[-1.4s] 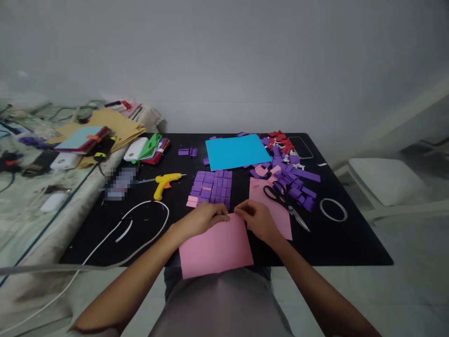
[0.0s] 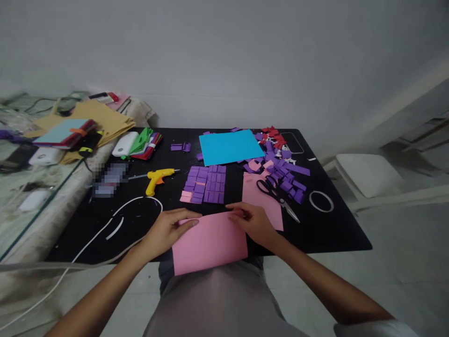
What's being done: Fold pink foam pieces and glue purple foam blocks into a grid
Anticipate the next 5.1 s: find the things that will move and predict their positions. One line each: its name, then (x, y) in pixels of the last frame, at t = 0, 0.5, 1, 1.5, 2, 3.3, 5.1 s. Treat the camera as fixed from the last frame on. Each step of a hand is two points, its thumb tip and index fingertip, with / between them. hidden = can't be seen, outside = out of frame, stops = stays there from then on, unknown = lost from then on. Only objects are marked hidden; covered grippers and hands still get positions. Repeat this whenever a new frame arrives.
large pink foam sheet: (209, 242) (206, 242) (206, 237) (206, 237) (207, 235) (210, 232) (202, 230)
left hand: (199, 221)/(203, 217) (196, 217)/(200, 216) (195, 213)/(198, 213) (194, 212)/(197, 212) (197, 221)/(206, 216) (210, 234)/(210, 218) (87, 201)/(91, 204)
right hand: (230, 215)/(225, 209) (224, 214)/(221, 212) (223, 210)/(222, 206) (223, 209)/(223, 208) (224, 208)/(220, 207) (240, 267)/(229, 259) (216, 231)/(210, 216)

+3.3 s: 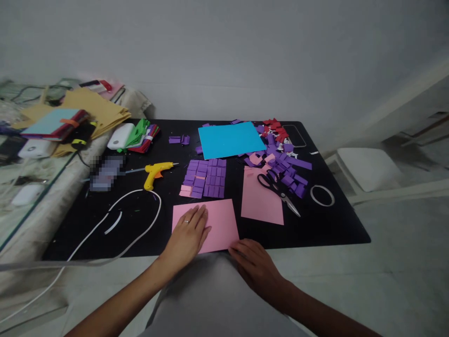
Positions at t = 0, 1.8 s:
left hand: (210, 228)/(209, 212) (81, 195)/(86, 198)
right hand: (240, 260)/(229, 252) (216, 225)/(210, 210)

